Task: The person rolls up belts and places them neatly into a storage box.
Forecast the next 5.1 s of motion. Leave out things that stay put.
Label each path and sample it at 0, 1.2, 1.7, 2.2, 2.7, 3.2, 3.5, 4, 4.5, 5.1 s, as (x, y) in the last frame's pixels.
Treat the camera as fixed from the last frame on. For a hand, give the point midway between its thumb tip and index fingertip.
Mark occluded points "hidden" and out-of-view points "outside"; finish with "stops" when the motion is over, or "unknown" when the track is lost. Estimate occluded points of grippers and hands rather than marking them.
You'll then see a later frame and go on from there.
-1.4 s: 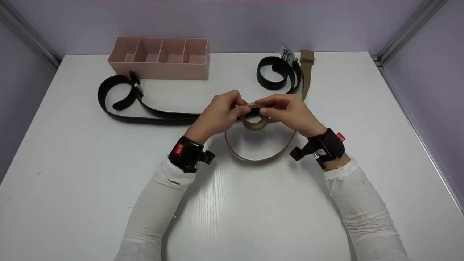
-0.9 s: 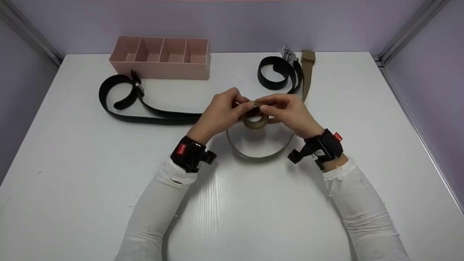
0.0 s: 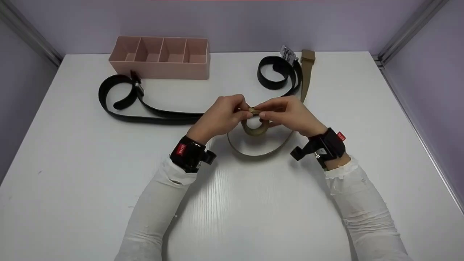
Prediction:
tan canvas belt: (255, 131) (256, 130) (254, 121) (254, 120) (255, 125) (256, 115) (255, 120) (256, 123) (257, 115) (257, 125)
left hand: (249, 114) (247, 113) (247, 102) (245, 102) (248, 106) (245, 97) (246, 101) (248, 104) (245, 100) (248, 110)
right hand: (258, 110) (258, 109) (259, 101) (260, 100) (257, 104) (264, 95) (261, 100) (260, 102) (265, 94) (260, 105)

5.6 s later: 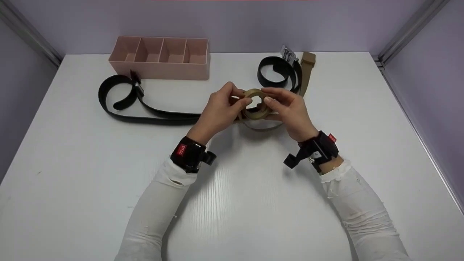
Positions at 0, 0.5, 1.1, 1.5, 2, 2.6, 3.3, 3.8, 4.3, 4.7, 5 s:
tan canvas belt: (256, 115) (255, 119) (256, 123) (257, 114) (256, 125) (256, 119) (255, 126) (255, 125) (255, 121) (254, 132) (254, 126)
left hand: (246, 99) (247, 102) (250, 105) (247, 98) (250, 107) (248, 101) (248, 108) (249, 105) (246, 104) (249, 113) (247, 105)
right hand: (264, 96) (262, 101) (260, 104) (265, 95) (261, 105) (261, 100) (258, 106) (258, 104) (261, 101) (257, 110) (258, 104)

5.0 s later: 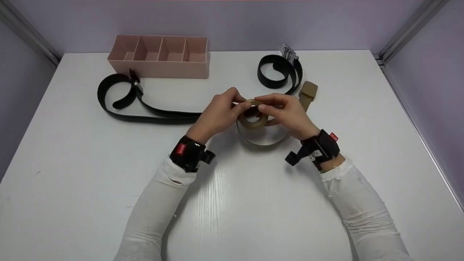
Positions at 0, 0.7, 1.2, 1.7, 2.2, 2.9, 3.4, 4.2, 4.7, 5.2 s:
right hand: (257, 103) (259, 105) (257, 104) (260, 99) (257, 108) (261, 99) (256, 107) (261, 98) (257, 103) (263, 95)

